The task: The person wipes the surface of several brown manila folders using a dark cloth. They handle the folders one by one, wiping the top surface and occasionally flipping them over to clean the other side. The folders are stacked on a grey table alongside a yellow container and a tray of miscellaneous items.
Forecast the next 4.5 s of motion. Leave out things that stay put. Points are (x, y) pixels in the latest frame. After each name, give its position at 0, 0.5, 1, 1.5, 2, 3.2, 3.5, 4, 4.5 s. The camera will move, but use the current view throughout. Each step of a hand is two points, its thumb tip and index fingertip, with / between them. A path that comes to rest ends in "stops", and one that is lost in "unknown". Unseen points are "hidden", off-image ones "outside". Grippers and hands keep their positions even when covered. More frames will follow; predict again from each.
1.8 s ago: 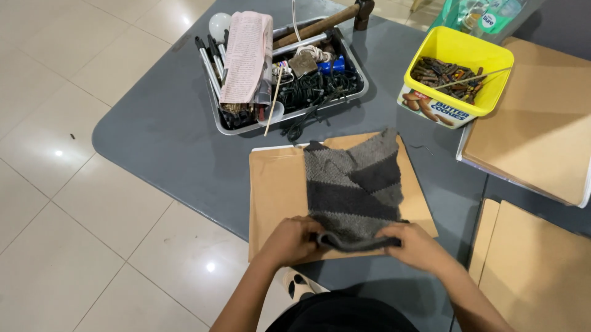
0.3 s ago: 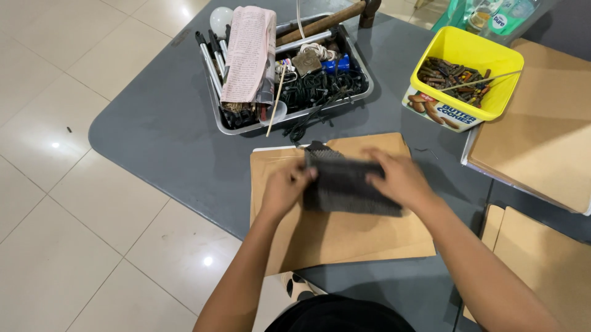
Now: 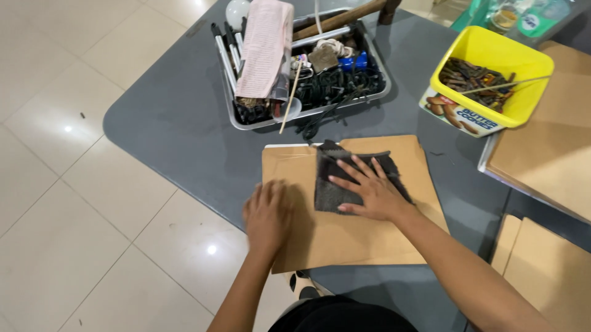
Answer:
dark grey striped cloth: (356, 180) (307, 191) (339, 189) (409, 240) (451, 260) (349, 237) (435, 217) outside outside
brown manila folder: (353, 205) (357, 199) (358, 202) (358, 207) (391, 248) (376, 219) (390, 217) outside outside
left hand: (290, 207)/(281, 182) (277, 218)/(268, 198) (299, 232)/(282, 199) (310, 274)/(296, 222) (321, 291)/(315, 250) (310, 254)/(308, 236) (318, 259)/(321, 246) (456, 280)/(515, 304) (479, 251)/(512, 239)
right hand: (341, 207)/(333, 175) (289, 214)/(288, 184) (315, 208)/(323, 178) (370, 272)/(393, 229) (468, 289)/(449, 251) (327, 258)/(335, 226) (431, 244)/(451, 217) outside outside

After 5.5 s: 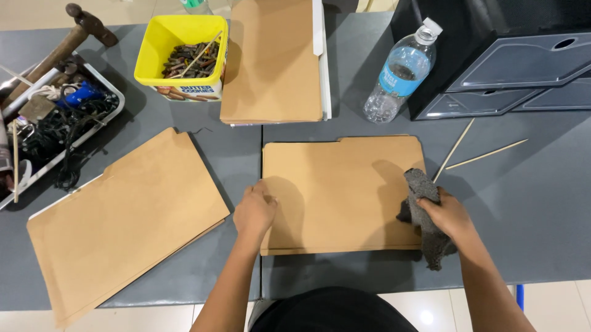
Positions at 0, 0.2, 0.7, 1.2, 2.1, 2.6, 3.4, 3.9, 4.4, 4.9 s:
dark grey striped cloth: (425, 214) (425, 215) (366, 189) (205, 182) (121, 208) (197, 157) (105, 229) (124, 254) (195, 162) (195, 177)
brown manila folder: (342, 196) (342, 196) (330, 183) stops
brown manila folder: (127, 221) (127, 221) (127, 221) (127, 221) (201, 194) (191, 198) (180, 210) (191, 193) (189, 198) (185, 199)
left hand: (275, 200)/(261, 181) (276, 201)/(263, 185) (296, 221)/(287, 198) (108, 276)/(90, 267) (115, 270)/(78, 264) (104, 273)/(67, 267) (60, 299)/outside (113, 268)/(114, 258) (117, 261)/(112, 251) (113, 262)/(112, 250)
right hand: (420, 200)/(430, 194) (420, 199)/(426, 194) (397, 187)/(374, 173) (198, 200)/(201, 183) (89, 256)/(68, 229) (173, 180)/(167, 152) (142, 242)/(58, 254) (112, 300)/(87, 252) (165, 179)/(163, 151) (174, 203)/(165, 174)

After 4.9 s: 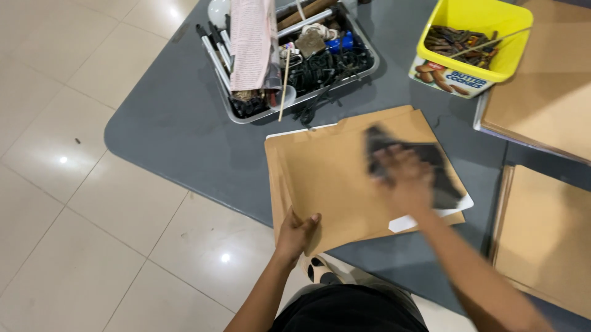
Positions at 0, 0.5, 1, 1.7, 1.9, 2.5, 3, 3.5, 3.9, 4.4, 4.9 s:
dark grey striped cloth: (414, 168) (555, 185) outside outside outside outside (574, 278) (426, 214) (383, 202) (336, 183) (383, 163)
brown manila folder: (369, 180) (470, 173) outside (581, 258) (564, 253) (571, 244) stops
brown manila folder: (276, 180) (276, 180) (276, 180) (276, 180) (276, 180) (276, 180) (276, 180) (276, 180) (276, 180) (377, 176) (369, 175)
left hand: (317, 215)/(310, 201) (341, 220)/(355, 213) (530, 211)/(564, 225) (496, 253)/(487, 215) (489, 259)/(480, 220) (511, 259)/(504, 219) (568, 293)/(564, 241) (409, 214)/(388, 177) (356, 199)/(342, 184) (304, 214)/(295, 191) (299, 214)/(289, 190)
right hand: (375, 183)/(382, 151) (541, 218)/(585, 134) outside outside outside outside outside/(559, 256) (437, 199)/(420, 181) (370, 174)/(373, 146) (311, 193)/(320, 159) (369, 158)/(380, 135)

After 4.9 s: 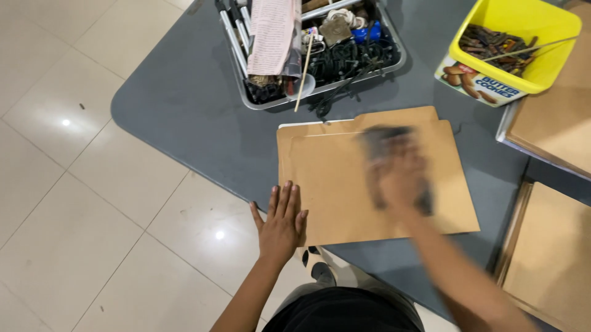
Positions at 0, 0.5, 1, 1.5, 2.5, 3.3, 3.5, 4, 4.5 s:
dark grey striped cloth: (395, 169) (446, 191) (561, 187) (360, 229) (435, 191) outside outside outside outside
brown manila folder: (379, 180) (377, 183) (405, 176) (398, 198) (394, 207) outside outside outside outside
left hand: (301, 212)/(293, 186) (335, 241)/(338, 197) (354, 227)/(372, 203) (331, 195)/(331, 181) (330, 199)/(328, 187) outside outside outside (529, 282)/(521, 262)
right hand: (381, 161)/(395, 139) (445, 189)/(454, 174) (579, 189)/(590, 170) (354, 241)/(350, 212) (422, 200)/(436, 194) outside outside outside outside

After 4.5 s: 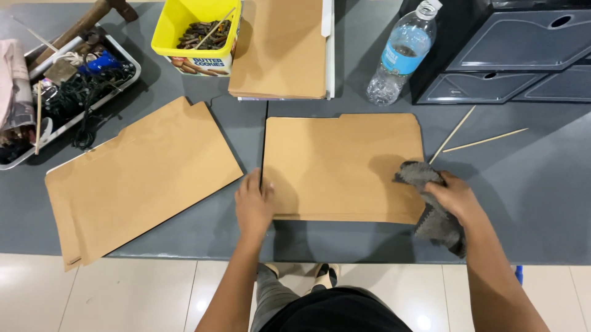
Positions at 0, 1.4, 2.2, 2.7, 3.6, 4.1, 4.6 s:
dark grey striped cloth: (432, 201) (130, 198) (118, 196) (236, 133) (148, 207) (178, 175) (198, 129)
brown manila folder: (143, 178) (210, 169) (213, 167) (219, 166) (238, 168) (236, 172) (229, 179)
left hand: (274, 186)/(265, 175) (120, 237)/(84, 223) (124, 229)/(80, 215) (140, 246)/(136, 211) (121, 198)/(125, 195) (119, 196)/(124, 194) (113, 194)/(117, 194)
right hand: (426, 185)/(432, 177) (132, 209)/(129, 184) (109, 212)/(99, 184) (228, 116)/(231, 102) (143, 224)/(123, 206) (167, 199)/(161, 172) (181, 136)/(185, 117)

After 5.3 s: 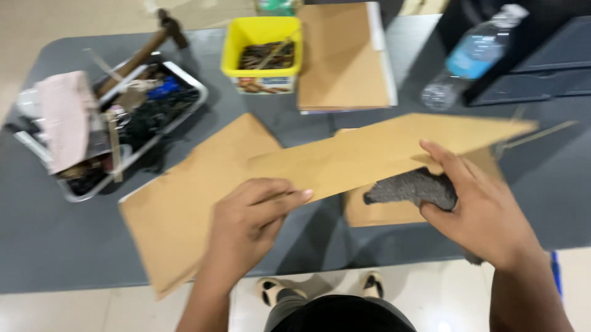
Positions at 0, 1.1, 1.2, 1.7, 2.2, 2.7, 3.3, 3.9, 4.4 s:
dark grey striped cloth: (420, 191) (507, 198) (519, 198) (448, 184) (247, 195) (266, 141) (265, 145) (237, 225) (227, 172)
brown manila folder: (383, 155) (396, 171) (396, 172) (405, 158) stops
brown manila folder: (194, 198) (194, 198) (194, 198) (194, 198) (194, 198) (250, 182) (254, 182) (257, 172) (271, 169)
left hand: (286, 212)/(306, 193) (390, 226)/(390, 212) (390, 226)/(389, 212) (341, 222)/(338, 210) (199, 256)/(165, 246) (208, 261)/(180, 242) (219, 267)/(186, 243) (213, 260)/(194, 242) (207, 239)/(210, 234)
right hand: (425, 206)/(428, 139) (502, 187)/(506, 164) (510, 187)/(506, 164) (468, 150)/(426, 148) (236, 194)/(243, 201) (251, 139)/(253, 118) (249, 146)/(246, 127) (268, 220)/(239, 216) (228, 197)/(237, 166)

